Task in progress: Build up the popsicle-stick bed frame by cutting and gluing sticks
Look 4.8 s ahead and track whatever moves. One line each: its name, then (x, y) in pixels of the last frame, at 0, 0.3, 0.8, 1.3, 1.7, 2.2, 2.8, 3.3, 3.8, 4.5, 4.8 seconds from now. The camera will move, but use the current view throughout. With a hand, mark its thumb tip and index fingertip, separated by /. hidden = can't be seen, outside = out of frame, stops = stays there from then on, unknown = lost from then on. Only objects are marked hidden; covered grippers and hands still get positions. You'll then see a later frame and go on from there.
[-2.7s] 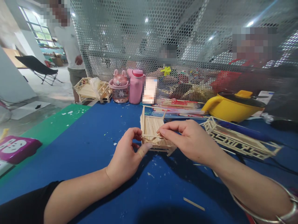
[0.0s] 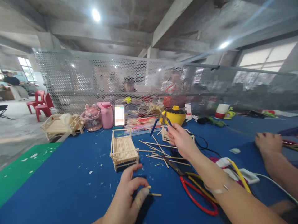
short wooden stick: (149, 187) (160, 197) (149, 185) (146, 181) (147, 181) (149, 183) (150, 184) (149, 185) (145, 183) hidden hidden
blue-handled cutting pliers: (162, 121) (167, 157) (183, 159) (164, 189) (164, 189) (164, 190) (164, 192) (162, 194) (161, 191) (156, 186) (156, 181)
left hand: (147, 187)/(150, 190) (162, 198)/(162, 204) (153, 185)/(153, 189) (153, 182)/(150, 185) (153, 183)/(150, 185) (154, 186)/(151, 188) (153, 188)/(154, 201) (153, 189)/(157, 204) (147, 182)/(149, 198) (147, 184)/(150, 204) (146, 181)/(150, 198)
right hand: (167, 125)/(168, 131) (173, 173)/(173, 179) (181, 192)/(168, 163) (186, 214)/(164, 179) (185, 215)/(163, 178) (186, 216)/(162, 177) (173, 203)/(164, 196) (164, 201)/(164, 208) (175, 208)/(157, 193) (169, 194)/(161, 188) (172, 182)/(162, 172)

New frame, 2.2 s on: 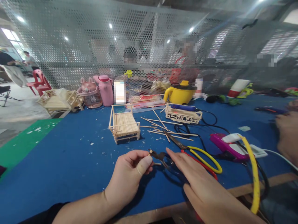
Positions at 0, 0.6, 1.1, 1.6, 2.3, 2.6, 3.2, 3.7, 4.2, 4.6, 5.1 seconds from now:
short wooden stick: (150, 153) (151, 155) (150, 155) (146, 153) hidden hidden hidden (159, 174) (138, 154) (127, 135) (119, 125)
blue-handled cutting pliers: (165, 160) (165, 162) (163, 164) (162, 161) (158, 157) (158, 153) (164, 155) (159, 130) (129, 149) stops
left hand: (156, 156)/(152, 158) (154, 158)/(155, 169) (155, 158)/(158, 172) (148, 152)/(150, 166) (148, 154)/(150, 171) (147, 152)/(150, 167) (155, 157)/(158, 170) (161, 176)/(166, 182) (138, 155)/(140, 163) (127, 151)/(125, 143) (119, 134)/(108, 116)
right hand: (186, 182)/(164, 149) (174, 172)/(165, 166) (165, 169)/(164, 175) (176, 176)/(158, 162) (171, 164)/(163, 158) (174, 153)/(165, 145) (176, 190)/(165, 177) (168, 139)/(161, 120) (138, 145)/(137, 152) (129, 131)/(129, 135) (124, 120)/(123, 123)

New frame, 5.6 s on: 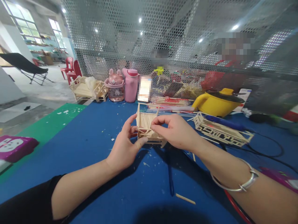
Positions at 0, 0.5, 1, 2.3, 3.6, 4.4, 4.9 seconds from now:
short wooden stick: (148, 131) (147, 132) (148, 132) (148, 132) (149, 131) (197, 155) (197, 155)
left hand: (146, 138)/(137, 115) (146, 136)/(137, 115) (147, 141)/(137, 117) (143, 143)/(136, 121) (143, 144)/(138, 123) (142, 144)/(135, 124) (138, 137)/(140, 129)
right hand: (152, 126)/(153, 132) (151, 130)/(151, 132) (151, 127)/(150, 131) (152, 125)/(151, 133) (155, 121)/(148, 123) (169, 121)/(165, 114) (224, 126)/(219, 124)

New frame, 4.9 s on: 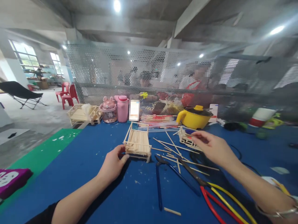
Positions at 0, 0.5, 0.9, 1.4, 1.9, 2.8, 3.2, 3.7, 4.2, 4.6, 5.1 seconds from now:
wooden stick bed frame with plain rails: (138, 143) (133, 142) (136, 146) (137, 147) (127, 151) (145, 185) stops
short wooden stick: (172, 212) (172, 212) (172, 212) (172, 212) (163, 190) (148, 152) (131, 154) (130, 154) (131, 155) (132, 157) (134, 158)
blue hot glue gun: (191, 132) (194, 133) (195, 134) (199, 135) stops
left hand: (127, 155)/(129, 148) (121, 147)/(123, 144) (122, 147)/(125, 144) (124, 152)/(128, 146) (115, 146)/(115, 143) (129, 160)/(132, 153) (129, 156)/(129, 152) (130, 157)/(129, 151) (129, 157)/(130, 151) (130, 157)/(130, 151) (127, 157)/(128, 148)
right hand: (191, 139)/(189, 137) (184, 140)/(181, 138) (193, 134)/(190, 131) (156, 152)/(153, 134) (157, 217)/(148, 189) (149, 153)/(147, 156) (134, 156)/(133, 154) (133, 151)/(132, 152) (129, 152)/(132, 154) (130, 152)/(130, 155) (134, 157)/(136, 158)

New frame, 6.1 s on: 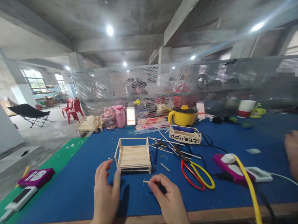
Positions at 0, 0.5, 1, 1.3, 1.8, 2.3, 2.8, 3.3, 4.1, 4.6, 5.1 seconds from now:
short wooden stick: (147, 182) (153, 184) (151, 161) (151, 156) (151, 158) (161, 155) (151, 149) (149, 159) (147, 161) (145, 158) (145, 160)
blue-handled cutting pliers: (159, 147) (159, 147) (159, 147) (160, 145) (161, 137) (163, 130) (153, 124) (154, 134) (167, 150) (161, 166) (161, 166)
left hand: (120, 168)/(115, 160) (152, 185)/(155, 185) (150, 162)/(152, 163) (153, 156)/(152, 158) (152, 160)/(152, 162) (158, 154)/(162, 154) (149, 148)/(151, 150) (148, 157)/(149, 161) (149, 159)/(149, 163) (149, 160)/(147, 160) (150, 161)/(148, 164)
right hand: (149, 178)/(150, 185) (158, 181)/(156, 187) (174, 155)/(175, 154) (166, 147)/(169, 144) (168, 140)/(167, 137) (169, 137)/(168, 136) (163, 181)/(158, 166) (160, 147)/(162, 151) (170, 172)/(159, 148) (170, 182)/(159, 159) (173, 179)/(161, 161)

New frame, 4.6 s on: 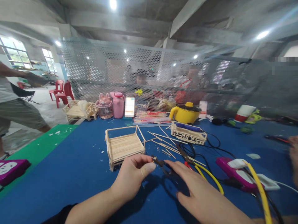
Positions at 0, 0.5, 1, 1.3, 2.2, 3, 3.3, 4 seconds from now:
short wooden stick: (154, 160) (154, 163) (153, 162) (153, 163) (153, 161) (157, 171) (128, 150) (94, 125)
blue-handled cutting pliers: (167, 168) (167, 168) (165, 169) (165, 169) (165, 148) (153, 146) stops
blue hot glue gun: (189, 128) (189, 128) (189, 128) (189, 128) (189, 128) (189, 128) (187, 127) (187, 120)
left hand: (159, 164)/(155, 163) (161, 167)/(156, 168) (155, 164)/(156, 177) (156, 164)/(156, 177) (155, 161)/(159, 168) (158, 173)/(157, 184) unknown
right hand: (179, 190)/(165, 161) (183, 187)/(167, 162) (169, 178)/(161, 163) (171, 180)/(160, 166) (176, 163)/(169, 153) (158, 151)/(160, 164) (188, 128)/(187, 125) (185, 122)/(190, 123)

